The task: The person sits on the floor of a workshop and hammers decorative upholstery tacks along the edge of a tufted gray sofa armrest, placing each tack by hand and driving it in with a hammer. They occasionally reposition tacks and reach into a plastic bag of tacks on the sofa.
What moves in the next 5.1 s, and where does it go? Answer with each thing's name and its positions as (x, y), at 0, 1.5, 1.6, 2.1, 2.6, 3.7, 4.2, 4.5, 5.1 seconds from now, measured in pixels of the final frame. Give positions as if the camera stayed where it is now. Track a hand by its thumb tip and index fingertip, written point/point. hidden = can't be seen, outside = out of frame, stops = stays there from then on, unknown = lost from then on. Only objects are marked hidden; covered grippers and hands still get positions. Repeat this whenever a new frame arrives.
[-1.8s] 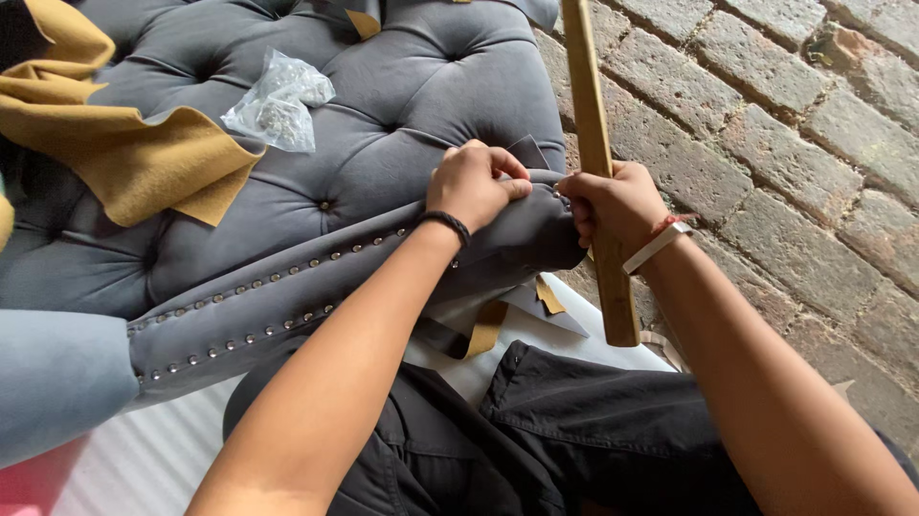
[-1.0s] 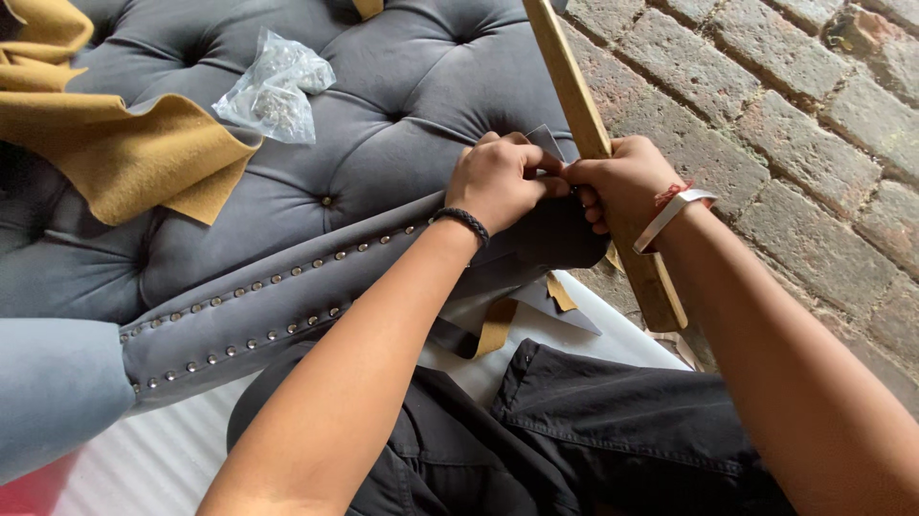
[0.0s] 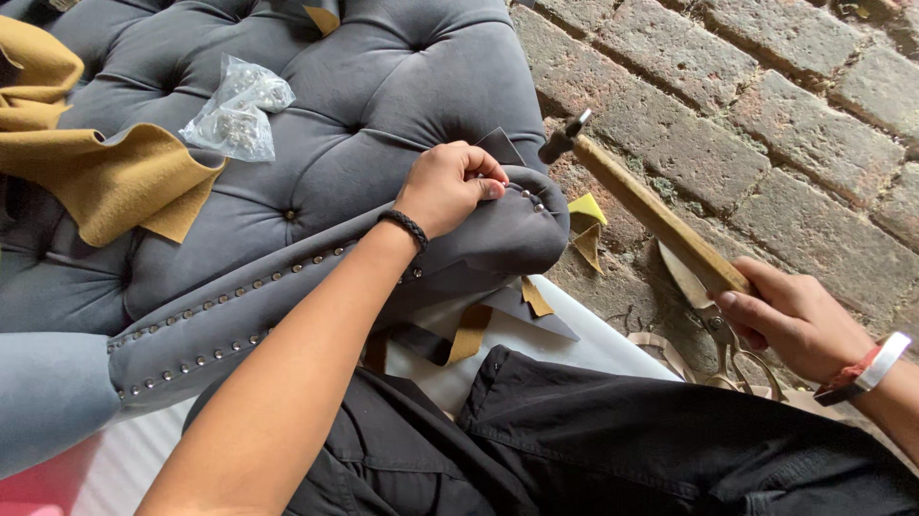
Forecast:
wooden-handled hammer: (668, 229) (632, 244) (649, 239) (652, 227) (633, 253) (665, 205) (637, 242) (642, 234) (515, 147)
left hand: (504, 191)/(501, 179) (494, 199)/(495, 184) (496, 203)/(496, 189) (495, 207)/(495, 188) (486, 202)/(491, 187) (477, 197)/(478, 184) (475, 193)/(472, 184) (472, 192)/(471, 186) (266, 190)/(258, 189)
right hand: (715, 292)/(736, 309) (686, 309)/(716, 322) (690, 306)/(717, 319) (697, 305)/(732, 316) (680, 317)/(714, 329) (702, 296)/(714, 306) (696, 313)/(730, 316) (684, 301)/(714, 310) (516, 247)/(523, 245)

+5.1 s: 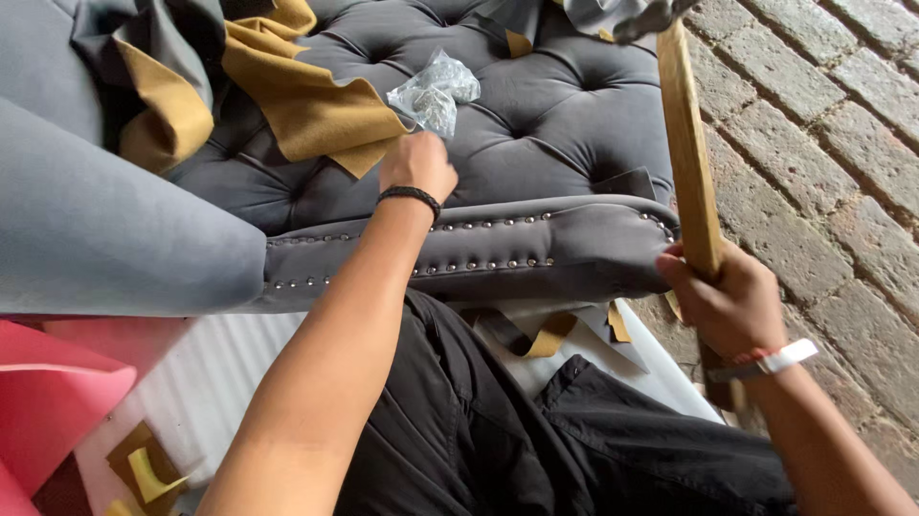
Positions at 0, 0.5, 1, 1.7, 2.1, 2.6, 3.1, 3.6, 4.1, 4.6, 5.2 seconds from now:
wooden-handled hammer: (694, 186) (712, 203) (743, 187) (724, 179) (713, 186) (689, 197) (690, 200) (687, 209) (684, 210) (682, 213) (718, 180)
small bunch of silver tacks: hidden hidden hidden hidden hidden hidden hidden (429, 101) (530, 125) (521, 132) (519, 139)
left hand: (444, 165)/(435, 163) (457, 179)/(454, 180) (640, 250)/(641, 251) (651, 251)/(653, 253) (419, 65)/(427, 76) (420, 108)/(421, 106) (438, 94)/(437, 92) (429, 98)/(433, 92) (535, 123)/(534, 112) (534, 116)/(526, 110) (649, 254)/(643, 248)
right hand: (666, 265)/(669, 266) (671, 262)/(671, 268) (661, 261)/(656, 256) (658, 265)/(655, 261) (665, 243)/(658, 238) (651, 249)/(648, 246) (650, 249)/(647, 247) (650, 253)/(646, 251) (650, 255)/(646, 254) (650, 255)/(649, 258) (664, 251)/(658, 248)

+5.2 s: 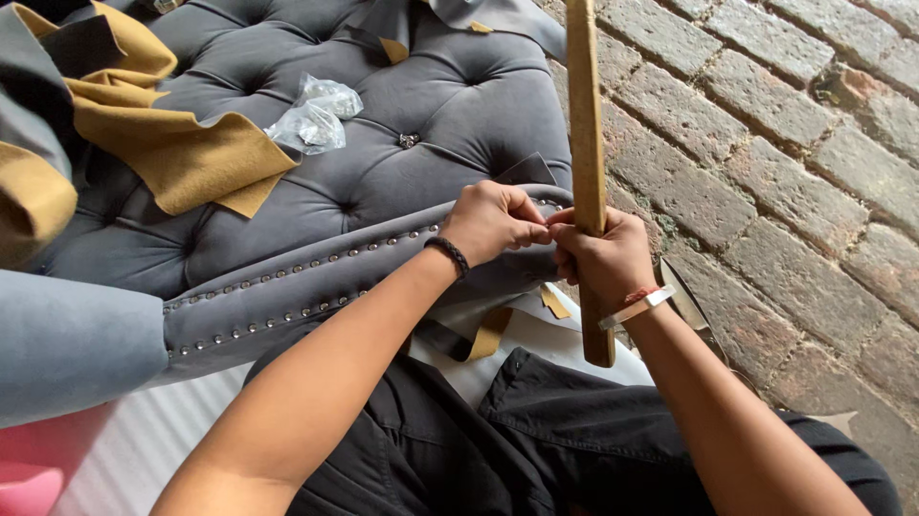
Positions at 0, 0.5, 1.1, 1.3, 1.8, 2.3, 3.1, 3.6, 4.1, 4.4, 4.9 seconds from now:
wooden-handled hammer: (587, 151) (600, 165) (598, 173) (601, 169) (594, 167) (591, 163) (592, 153) (560, 160) (562, 162) (560, 164) (554, 165)
left hand: (545, 233)/(540, 229) (534, 234)/(536, 215) (538, 211)/(528, 206) (533, 208)/(531, 197) (540, 203)/(540, 200) (544, 198)/(542, 195) (511, 195)/(507, 188) (509, 204)/(513, 199) (510, 203)/(513, 196) (512, 208)/(515, 196) (527, 212)/(528, 196)
right hand: (556, 228)/(551, 226) (567, 226)/(567, 226) (569, 231)/(570, 230) (572, 225)/(572, 227) (563, 223)/(564, 225) (560, 216)/(563, 213) (555, 187)/(560, 199) (538, 197)/(547, 207) (537, 198)/(547, 210) (536, 199)/(546, 210) (532, 198)/(539, 208)

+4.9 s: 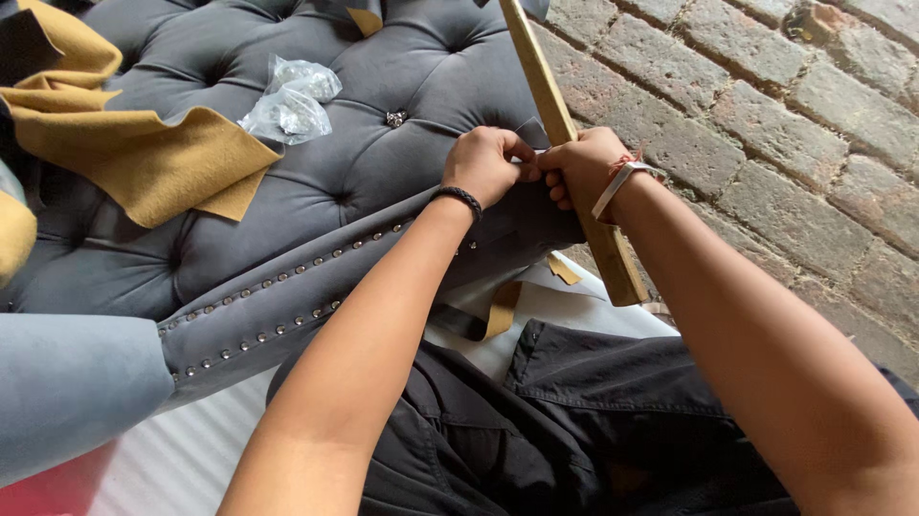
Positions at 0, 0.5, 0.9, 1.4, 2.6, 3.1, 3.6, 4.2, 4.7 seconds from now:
wooden-handled hammer: (557, 122) (652, 187) (645, 208) (674, 192) (745, 137) (604, 99) (558, 114) (548, 122) (661, 176)
left hand: (532, 175)/(531, 158) (531, 177)/(525, 162) (531, 179)/(521, 163) (528, 173)/(526, 161) (684, 215)/(685, 214) (547, 157)/(544, 148) (522, 168)/(522, 161) (540, 173)/(535, 156) (537, 173)/(530, 161)
right hand: (537, 159)/(545, 169) (690, 228)/(707, 242) (689, 249)/(709, 250) (708, 238)/(716, 251) (711, 198)/(708, 202) (569, 158)/(573, 161) (547, 156)/(560, 167) (542, 160)/(553, 169) (692, 218)/(701, 234)

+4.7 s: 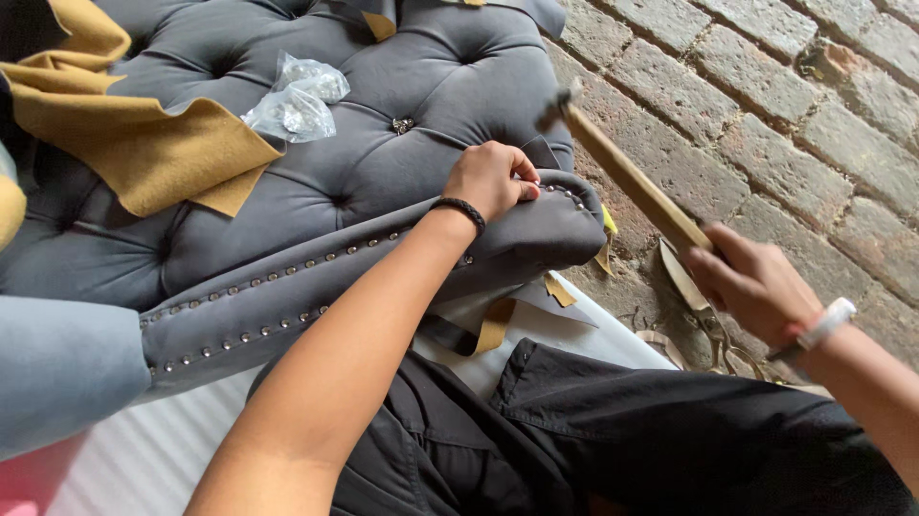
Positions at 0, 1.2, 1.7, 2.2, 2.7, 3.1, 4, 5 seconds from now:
wooden-handled hammer: (661, 208) (653, 236) (663, 233) (673, 226) (661, 230) (665, 231) (507, 130) (534, 141)
left hand: (537, 193)/(531, 181) (531, 197)/(526, 178) (527, 201)/(528, 181) (514, 197)/(512, 160) (512, 194)/(512, 169) (512, 192)/(513, 171) (509, 193)/(500, 190) (504, 197)/(487, 185)
right hand: (687, 253)/(696, 269) (679, 287)/(704, 294) (694, 283)/(708, 289) (693, 281)/(701, 293) (685, 274)/(703, 283) (692, 279)/(709, 284) (530, 184)/(523, 175) (528, 185)/(537, 168)

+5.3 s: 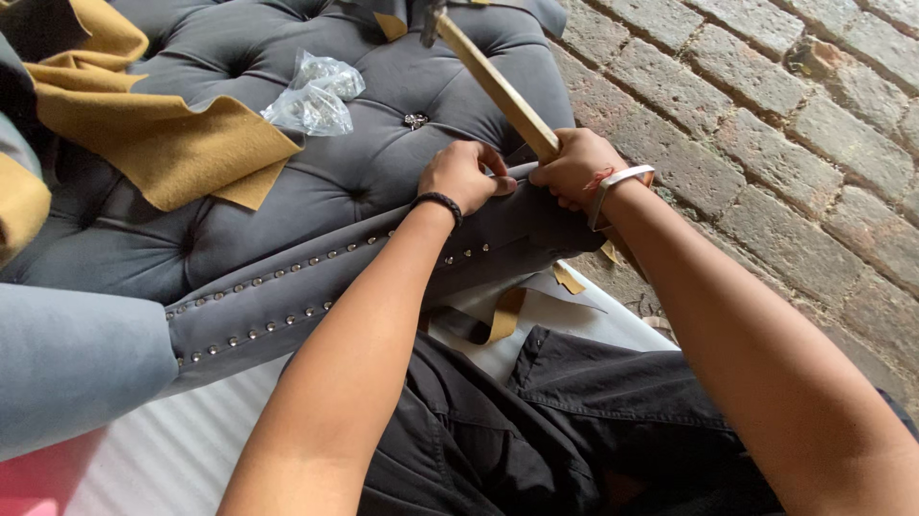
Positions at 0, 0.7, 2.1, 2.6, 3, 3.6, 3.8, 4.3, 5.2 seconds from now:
wooden-handled hammer: (537, 135) (518, 139) (539, 133) (567, 143) (566, 143) (620, 154) (631, 218) (646, 218) (632, 224)
left hand: (512, 189)/(499, 176) (511, 188)/(502, 174) (506, 186)/(507, 171) (500, 186)/(507, 183) (511, 187)/(500, 181) (520, 189)/(513, 164) (519, 187)/(507, 156) (512, 183)/(497, 160) (520, 184)/(514, 144)
right hand: (533, 177)/(542, 167) (525, 178)/(539, 174) (523, 173)/(538, 170) (540, 168)/(552, 169) (540, 168)/(550, 169) (621, 169)/(615, 185) (669, 254)/(682, 258) (680, 255)/(694, 258) (673, 266)/(686, 266)

